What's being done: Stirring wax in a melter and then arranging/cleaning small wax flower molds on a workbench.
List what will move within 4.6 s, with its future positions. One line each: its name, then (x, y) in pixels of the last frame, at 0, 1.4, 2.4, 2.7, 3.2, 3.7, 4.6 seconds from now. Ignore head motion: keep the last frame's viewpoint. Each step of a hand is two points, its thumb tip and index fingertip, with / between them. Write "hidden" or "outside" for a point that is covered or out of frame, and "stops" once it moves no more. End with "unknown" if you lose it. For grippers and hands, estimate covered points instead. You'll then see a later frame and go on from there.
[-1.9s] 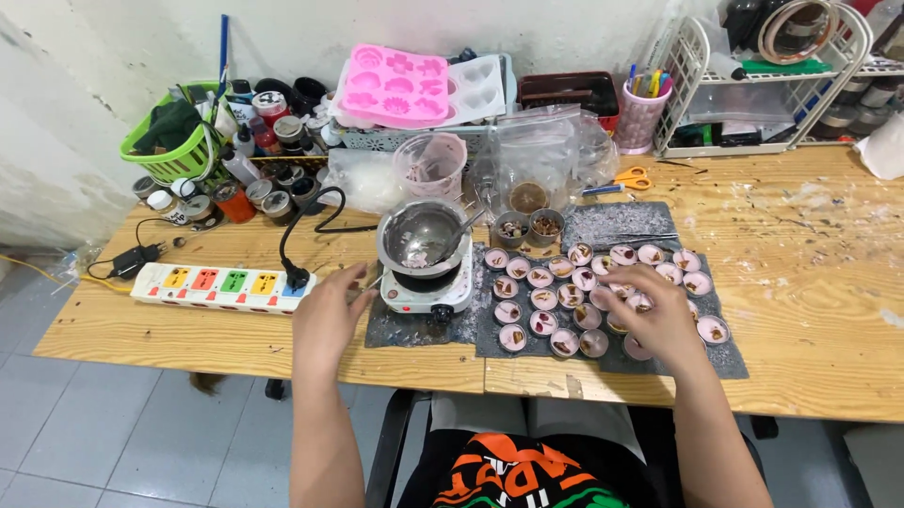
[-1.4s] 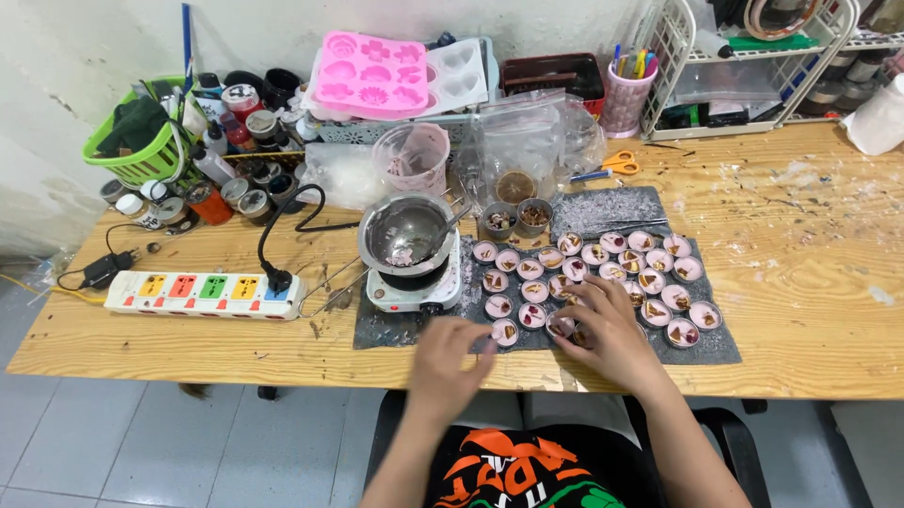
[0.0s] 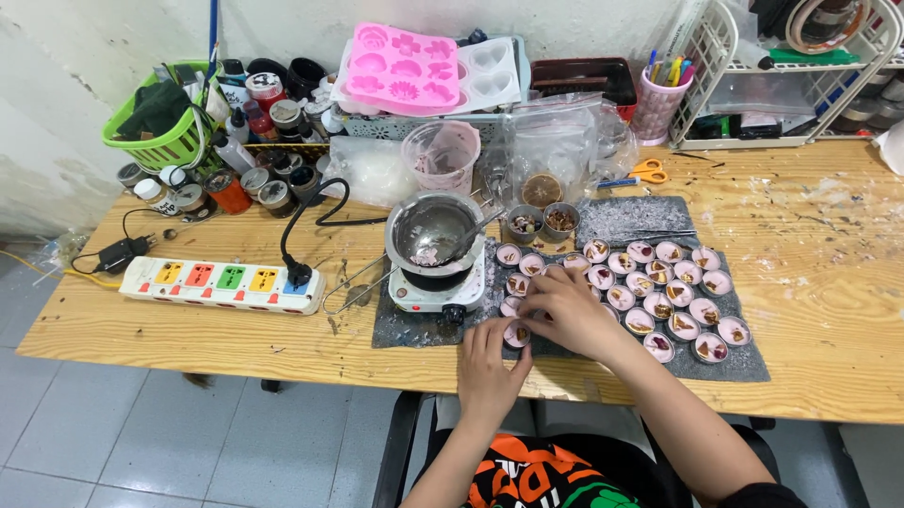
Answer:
metal tweezers: (655, 234) (655, 234) (649, 234) (658, 219) (660, 218) (649, 235) (644, 219)
pink tealight candle: (517, 334) (572, 271) (570, 265) (573, 250) (570, 237) (572, 244) (558, 260)
left hand: (526, 350)/(509, 321) (574, 292)/(572, 253) (575, 285)/(571, 246) (578, 273)/(573, 235) (581, 258)/(568, 215) (584, 263)/(571, 230) (574, 274)/(555, 244)
right hand: (526, 323)/(527, 311) (578, 283)/(583, 267) (665, 237)/(658, 228) (664, 233)/(665, 217) (665, 216)/(659, 212) (645, 227)/(647, 232) (640, 209)/(647, 213)

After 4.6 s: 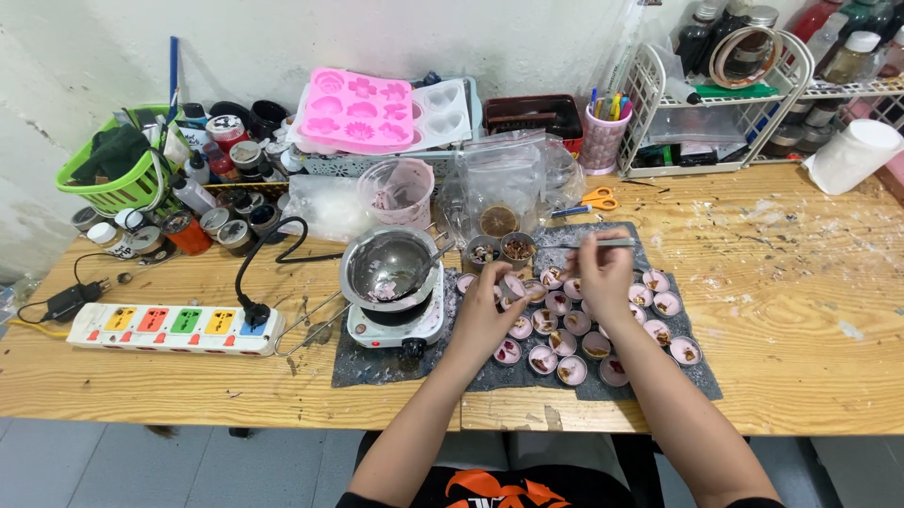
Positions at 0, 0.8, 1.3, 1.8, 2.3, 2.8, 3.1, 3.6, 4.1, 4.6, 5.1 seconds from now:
metal tweezers: (590, 244) (567, 240) (569, 248) (518, 295) (521, 300) (529, 295) (535, 286) (595, 255) (599, 266) (592, 268) (609, 273)
pink tealight candle: (511, 286) (478, 355) (476, 361) (471, 359) (478, 367) stops
pink tealight candle: hidden (471, 333) (471, 333) (471, 333) (475, 330) (488, 316) (497, 306) (514, 288) (549, 259) (550, 268) (570, 252)
left hand: (528, 299)/(508, 271) (489, 370)/(471, 339) (485, 376)/(469, 344) (482, 373)/(465, 345) (483, 342)/(474, 335) (480, 334)/(474, 327) (479, 332)/(473, 328) (513, 293)/(510, 289) (560, 270)/(551, 246) (545, 261)/(547, 245) (533, 250)/(533, 240)
right hand: (586, 235)/(593, 238) (560, 236)/(565, 240) (563, 244)/(565, 249) (508, 300)/(512, 299) (512, 304)/(514, 296) (518, 298)/(521, 291) (529, 286)/(531, 282) (583, 245)/(561, 254) (571, 258)/(587, 270) (562, 258)/(580, 273) (587, 239)/(593, 257)

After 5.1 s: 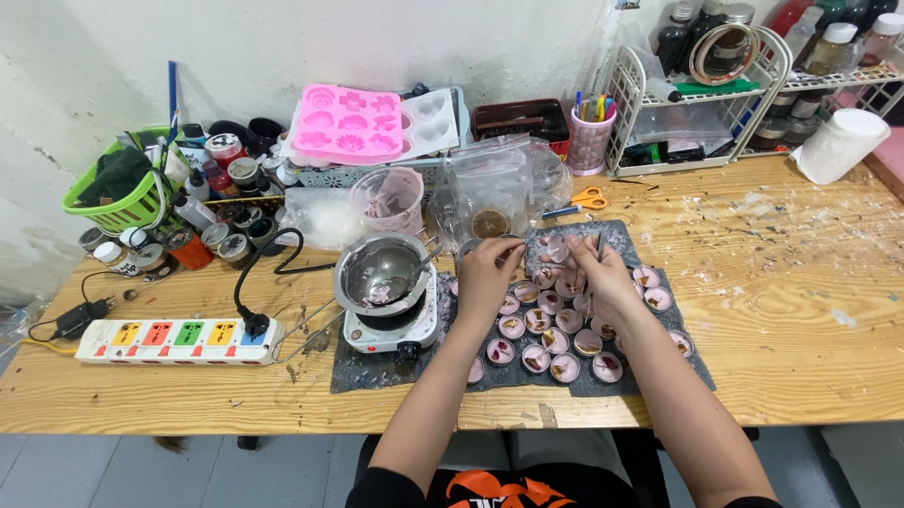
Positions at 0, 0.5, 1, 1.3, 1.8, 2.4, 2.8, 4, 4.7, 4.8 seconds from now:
metal tweezers: (595, 268) (588, 274) (580, 277) (581, 277) (583, 281) (535, 273) hidden hidden hidden hidden
pink tealight candle: (557, 250) (553, 249) (547, 257) (550, 257) (551, 260) (506, 292) (458, 337) (452, 334) hidden hidden
pink tealight candle: (470, 310) (470, 310) (470, 310) (470, 310) (470, 310) (470, 310) hidden (458, 310) (485, 270) (498, 266)
left hand: (520, 249)/(520, 240) (543, 256)/(537, 245) (528, 248)/(523, 245) (532, 258)/(531, 244) (522, 256)/(520, 245) (423, 309)/(416, 298) (477, 382)/(458, 354) (470, 377)/(456, 346) (474, 270)/(477, 256) (486, 252)/(509, 255)
right hand: (573, 237)/(579, 254) (571, 236)/(558, 246) (566, 241)/(547, 252) (566, 242)/(550, 252) (567, 241)/(548, 253) (508, 268)/(508, 281) (454, 333)/(467, 317) (476, 319)/(459, 292) (489, 289)/(484, 255) (493, 284)/(491, 248)

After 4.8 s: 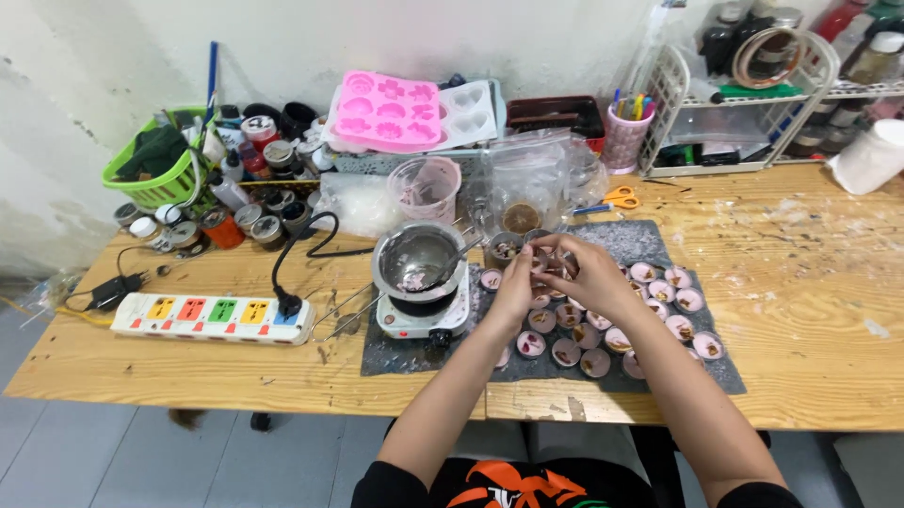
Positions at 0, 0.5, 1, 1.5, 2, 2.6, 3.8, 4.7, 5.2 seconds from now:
metal tweezers: hidden (639, 253) (614, 250) (599, 258) (612, 244) (581, 239) (567, 271) (579, 254) (597, 238)
left hand: (524, 249)/(546, 253) (521, 247)/(556, 258) (520, 249)/(552, 261) (522, 251)/(544, 271) (516, 255)/(545, 269) (506, 254)/(530, 256) (514, 255)/(542, 267) (513, 256)/(542, 264) (506, 258)/(532, 267)
right hand: (535, 279)/(535, 243) (689, 216)/(635, 235) (593, 248)/(593, 249) (580, 252)/(583, 257) (597, 232)/(590, 244) (562, 239)/(566, 238) (552, 271)/(563, 271) (570, 244)/(583, 244) (595, 224)/(608, 227)

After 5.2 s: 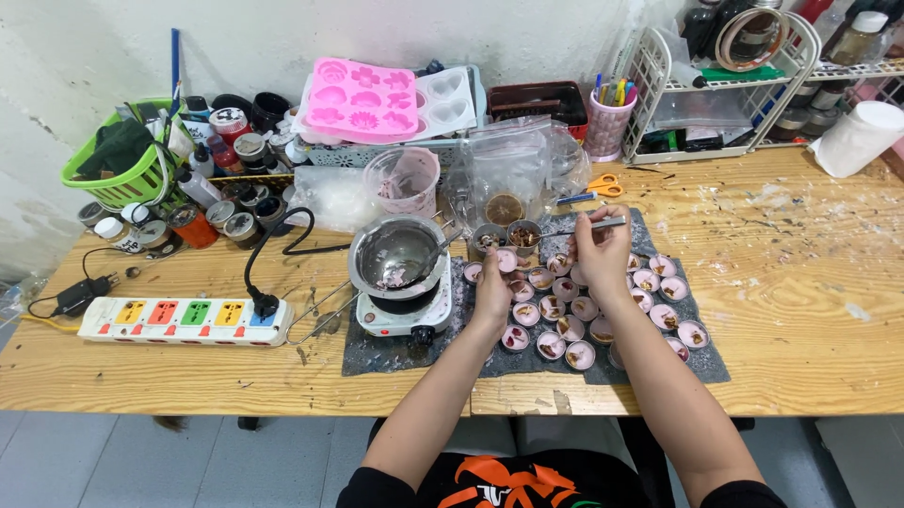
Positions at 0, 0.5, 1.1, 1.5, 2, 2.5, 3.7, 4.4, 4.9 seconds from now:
metal tweezers: (582, 229) (578, 224) (550, 263) (528, 261) (506, 258) (486, 256) (553, 245) (626, 221) (602, 223)
pink tealight candle: (504, 261) (505, 261) (521, 269) (510, 283) (480, 297) stops
pink tealight candle: (473, 272) (473, 272) (473, 272) (473, 272) (473, 272) (475, 273) (527, 256) (540, 242) (526, 241)
left hand: (490, 250)/(517, 259) (489, 251)/(514, 251) (500, 252)/(531, 263) (520, 345)/(501, 330) (490, 369)/(472, 373) (491, 358)/(477, 364) (501, 307)/(491, 314) (544, 256)/(548, 226) (527, 242)/(535, 223)
right hand: (580, 215)/(594, 217) (565, 222)/(573, 224) (525, 287)/(525, 250) (515, 298)/(522, 265) (497, 305)/(504, 289) (484, 269)/(500, 263) (538, 252)/(548, 253) (655, 201)/(610, 214) (591, 222)/(591, 224)

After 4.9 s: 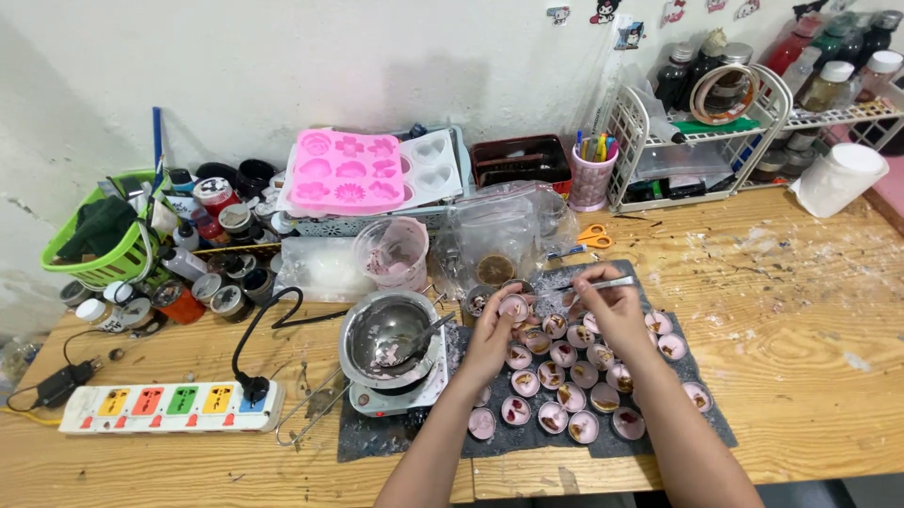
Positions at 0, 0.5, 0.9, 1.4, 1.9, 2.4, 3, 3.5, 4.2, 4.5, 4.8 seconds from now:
metal tweezers: (590, 285) (574, 303) (560, 308) (571, 289) (545, 303) (578, 296) hidden hidden hidden hidden hidden
pink tealight candle: (513, 308) (515, 311) (508, 309) (485, 304) (508, 313) (506, 313) (518, 323) (464, 347) stops
pink tealight candle: hidden hidden hidden hidden hidden hidden hidden hidden (485, 347) (495, 319) (510, 318)
left hand: (513, 307)/(520, 286) (514, 306)/(525, 291) (504, 307)/(517, 290) (491, 308)/(487, 285) (511, 318)/(509, 290) (497, 312)/(508, 291) (511, 320)/(522, 301) (506, 447)/(499, 446) (501, 425)/(497, 427) (480, 323)/(490, 312) (495, 309)/(527, 304)
right hand: (579, 285)/(578, 286) (565, 307)/(569, 301) (553, 312)/(557, 307) (559, 289)/(566, 290) (539, 311)/(536, 298) (555, 289)/(556, 292) (524, 325)/(533, 315) (469, 343)/(478, 328) (487, 359)/(492, 336) (498, 343)/(497, 311) (529, 325)/(547, 321)

